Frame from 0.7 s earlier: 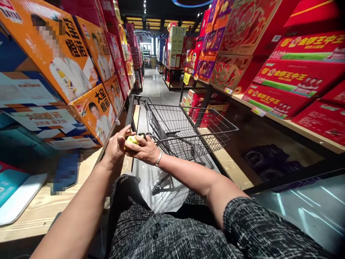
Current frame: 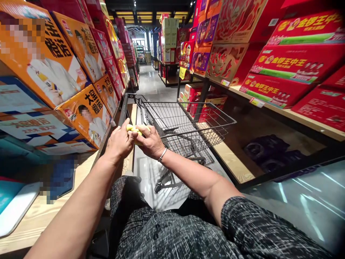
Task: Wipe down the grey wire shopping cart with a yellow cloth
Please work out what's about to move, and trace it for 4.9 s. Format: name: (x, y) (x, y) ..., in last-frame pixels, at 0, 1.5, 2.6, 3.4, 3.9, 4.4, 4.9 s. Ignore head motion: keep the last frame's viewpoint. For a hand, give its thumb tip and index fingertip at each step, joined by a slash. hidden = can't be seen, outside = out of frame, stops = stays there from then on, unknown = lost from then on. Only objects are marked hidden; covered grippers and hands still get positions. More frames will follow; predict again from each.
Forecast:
yellow cloth: (133, 129) (170, 153) (153, 121) (149, 114) (205, 117) (164, 123) (173, 148)
grey wire shopping cart: (174, 135) (164, 126) (156, 121) (159, 120) (160, 122) (158, 121) (157, 123)
left hand: (137, 131)/(132, 121) (127, 122)/(124, 126) (139, 126)/(138, 123) (141, 128)/(143, 118) (149, 128)/(148, 119) (150, 127)/(154, 123) (151, 130)/(156, 124)
right hand: (136, 140)/(129, 134) (158, 156)/(157, 151) (155, 130)/(148, 127) (152, 124)/(144, 116) (209, 127)/(204, 118) (167, 131)/(160, 128) (175, 152)/(171, 153)

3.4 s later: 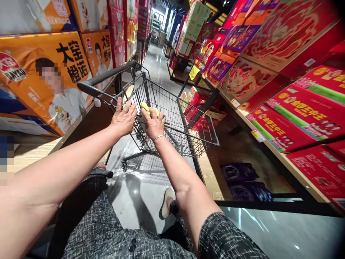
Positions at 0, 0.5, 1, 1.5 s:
yellow cloth: (149, 109) (209, 133) (163, 125) (162, 154)
left hand: (134, 123)/(140, 111) (143, 126)/(146, 115) (145, 125)/(151, 121) (146, 129)/(154, 124)
right hand: (149, 122)/(142, 109) (209, 145)/(207, 134) (163, 136)/(157, 130) (163, 158)/(158, 158)

